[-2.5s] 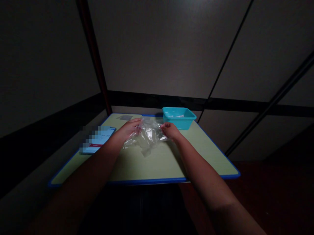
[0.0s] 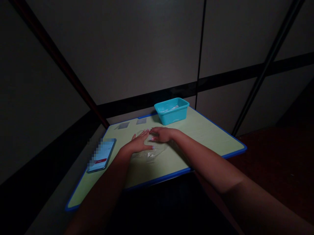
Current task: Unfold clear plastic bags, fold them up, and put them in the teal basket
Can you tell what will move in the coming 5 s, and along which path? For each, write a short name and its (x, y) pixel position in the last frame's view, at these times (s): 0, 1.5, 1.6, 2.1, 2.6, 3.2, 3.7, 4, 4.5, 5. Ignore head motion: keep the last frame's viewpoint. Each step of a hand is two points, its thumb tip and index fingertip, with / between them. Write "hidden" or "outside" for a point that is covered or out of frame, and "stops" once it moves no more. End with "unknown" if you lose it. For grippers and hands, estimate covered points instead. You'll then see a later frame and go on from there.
clear plastic bag: (150, 148) (148, 142) (148, 141) (145, 145) (146, 146) (146, 146) (143, 149) (143, 152) stops
left hand: (153, 147)/(150, 131) (150, 152)/(149, 152) (148, 151)/(147, 151) (129, 161)/(130, 162) (148, 155)/(141, 143) (150, 145)/(144, 137) unknown

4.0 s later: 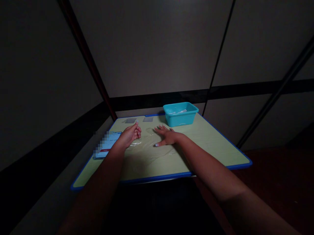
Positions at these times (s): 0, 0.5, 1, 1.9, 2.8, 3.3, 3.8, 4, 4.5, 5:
left hand: (138, 122)/(139, 130) (135, 120)/(140, 128) (138, 121)/(149, 128) (154, 150)/(150, 134) (149, 134)/(144, 127) (160, 144)/(158, 134) (149, 133)/(146, 128) (150, 136)/(147, 130) (152, 136)/(151, 129) (150, 133)/(149, 126)
right hand: (155, 147)/(155, 128) (158, 151)/(156, 131) (156, 151)/(156, 131) (158, 151)/(156, 131) (158, 151)/(157, 130) (159, 152)/(160, 129) (159, 156)/(156, 132) (158, 153)/(156, 131) (158, 142)/(157, 128) (151, 135)/(152, 132)

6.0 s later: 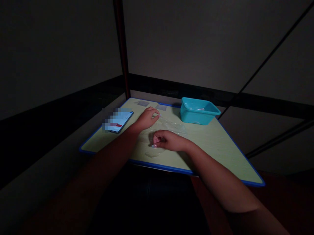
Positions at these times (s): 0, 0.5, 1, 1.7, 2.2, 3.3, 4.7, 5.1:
clear plastic bag: (159, 131) (161, 131) (165, 134) (161, 132) (163, 131) (163, 134) (168, 137) (168, 137)
left hand: (159, 116)/(160, 115) (159, 116)/(160, 117) (165, 126)/(164, 124) (163, 119)/(159, 124) (160, 123)/(155, 127) (155, 137)/(152, 136) (153, 144)/(155, 135) (160, 149)/(157, 134)
right hand: (153, 149)/(156, 147) (148, 158)/(152, 155) (163, 123)/(166, 124) (162, 142)/(166, 139) (174, 146)/(176, 142) (163, 137)/(161, 125) (163, 145)/(163, 123) (167, 151)/(162, 125)

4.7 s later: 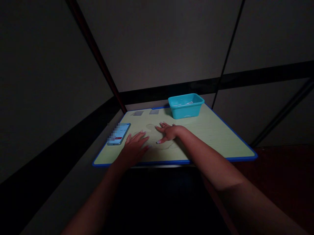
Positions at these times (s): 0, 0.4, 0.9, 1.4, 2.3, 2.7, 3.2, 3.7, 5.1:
left hand: (148, 146)/(149, 138) (157, 149)/(153, 137) (153, 128)/(151, 124) (153, 127)/(150, 127) (150, 128)/(150, 129) (151, 124)/(151, 129) (151, 126)/(150, 126) (152, 128)/(151, 129) (152, 132)/(147, 131)
right hand: (158, 145)/(156, 126) (163, 149)/(156, 128) (167, 128)/(169, 123) (168, 130)/(169, 129) (169, 130)/(166, 128) (168, 131)/(168, 130) (168, 128)/(165, 126) (171, 128)/(168, 130) (163, 129)/(166, 126)

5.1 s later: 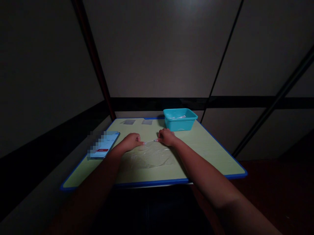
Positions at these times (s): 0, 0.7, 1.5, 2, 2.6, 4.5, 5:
clear plastic bag: (149, 155) (150, 148) (150, 149) (149, 155) (150, 158) (148, 170) (148, 170)
left hand: (145, 144)/(139, 143) (142, 138)/(138, 141) (137, 141)/(136, 142) (133, 158)/(134, 159) (131, 162)/(133, 159) (176, 145)/(172, 139) (149, 151)/(143, 142)
right hand: (156, 141)/(159, 138) (162, 138)/(164, 138) (164, 137)/(163, 138) (169, 152)/(167, 153) (175, 159)/(167, 154) (163, 155)/(162, 140) (161, 147)/(164, 138)

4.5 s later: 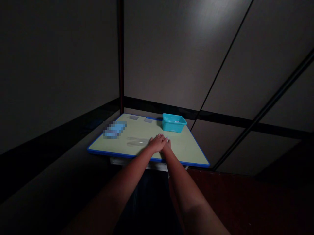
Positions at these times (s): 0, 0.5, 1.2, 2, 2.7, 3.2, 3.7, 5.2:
left hand: (167, 139)/(164, 136) (146, 140)/(143, 134) (138, 137)/(136, 131) (143, 138)/(141, 132) (151, 142)/(146, 136) (139, 140)/(137, 134) (139, 139)/(135, 133) (160, 147)/(154, 137)
right hand: (156, 146)/(157, 135) (156, 140)/(159, 134) (143, 137)/(146, 130) (162, 142)/(164, 137) (163, 143)/(164, 137) (145, 138)/(147, 130) (150, 140)/(153, 135) (163, 140)/(165, 142)

